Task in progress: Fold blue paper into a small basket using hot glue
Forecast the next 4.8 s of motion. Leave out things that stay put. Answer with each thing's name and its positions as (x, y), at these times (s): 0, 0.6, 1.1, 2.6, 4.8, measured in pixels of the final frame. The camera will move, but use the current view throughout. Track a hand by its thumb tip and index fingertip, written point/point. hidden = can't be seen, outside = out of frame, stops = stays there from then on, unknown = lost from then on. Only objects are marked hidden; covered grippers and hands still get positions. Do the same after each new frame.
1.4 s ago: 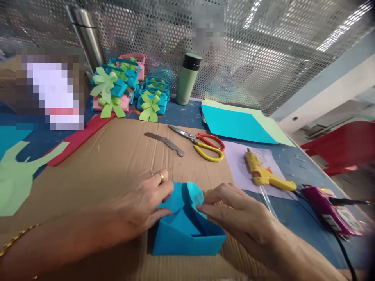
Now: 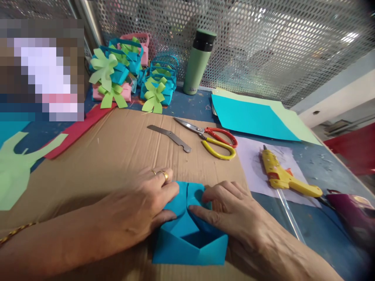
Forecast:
left hand: (173, 208)/(167, 206) (173, 205)/(195, 189) (174, 203)/(194, 197) unknown
right hand: (213, 226)/(197, 227) (209, 229)/(200, 232) (209, 225)/(197, 226) (216, 236)/(201, 235) unknown

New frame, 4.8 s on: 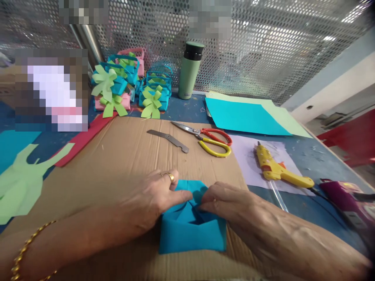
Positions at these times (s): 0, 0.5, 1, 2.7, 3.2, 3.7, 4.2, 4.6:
left hand: (190, 191)/(171, 194) (173, 194)/(188, 188) (186, 202)/(179, 198) unknown

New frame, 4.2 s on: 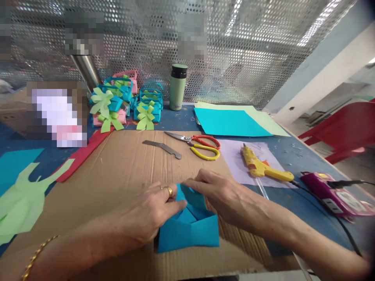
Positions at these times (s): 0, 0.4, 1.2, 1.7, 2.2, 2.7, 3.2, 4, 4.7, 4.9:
blue folded paper basket: (189, 220) (188, 220) (184, 220) (178, 208) (180, 200) (179, 204) (180, 210) (177, 210) (179, 213) (181, 215)
left hand: (174, 213)/(184, 207) (168, 208)/(186, 207) (175, 201)/(176, 177) (181, 194)/(180, 190) (181, 186)/(178, 185) (182, 187)/(175, 190) (183, 191)/(176, 195) (182, 189)/(173, 192) (185, 194)/(176, 199) (186, 196)/(178, 200)
right hand: (209, 199)/(192, 201) (207, 183)/(196, 184) (194, 194)/(200, 195) (190, 183)/(200, 184) (185, 187)/(198, 188) (188, 192)/(199, 195) (190, 196)/(198, 199) (184, 213)/(188, 198) (191, 205)/(194, 208) (192, 208)/(195, 209)

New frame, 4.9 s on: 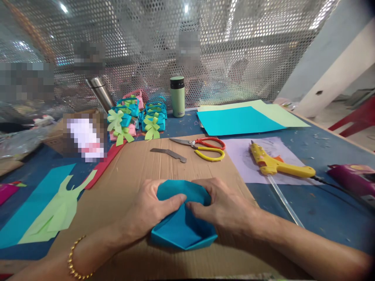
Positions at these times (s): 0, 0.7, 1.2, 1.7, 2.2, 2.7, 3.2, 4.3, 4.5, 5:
blue folded paper basket: (184, 215) (184, 215) (183, 218) (184, 218) (183, 220) (183, 221) (185, 223) (185, 222) (185, 223) (183, 217)
left hand: (187, 196)/(182, 201) (185, 216)/(184, 199) (179, 207)/(175, 203) (184, 230)/(184, 193) (177, 208)/(178, 204) (180, 209)/(175, 209) (181, 210)/(173, 211) (178, 213)/(171, 209) (178, 214)/(171, 210) (180, 208)/(174, 206)
right hand: (195, 208)/(198, 209) (196, 209)/(199, 210) (195, 210)/(193, 212) (195, 212)/(196, 213) (194, 211)/(193, 213) (192, 210)/(194, 214) (192, 209)/(195, 215) (185, 197)/(189, 202) (184, 194)/(191, 204) (194, 167)/(191, 182)

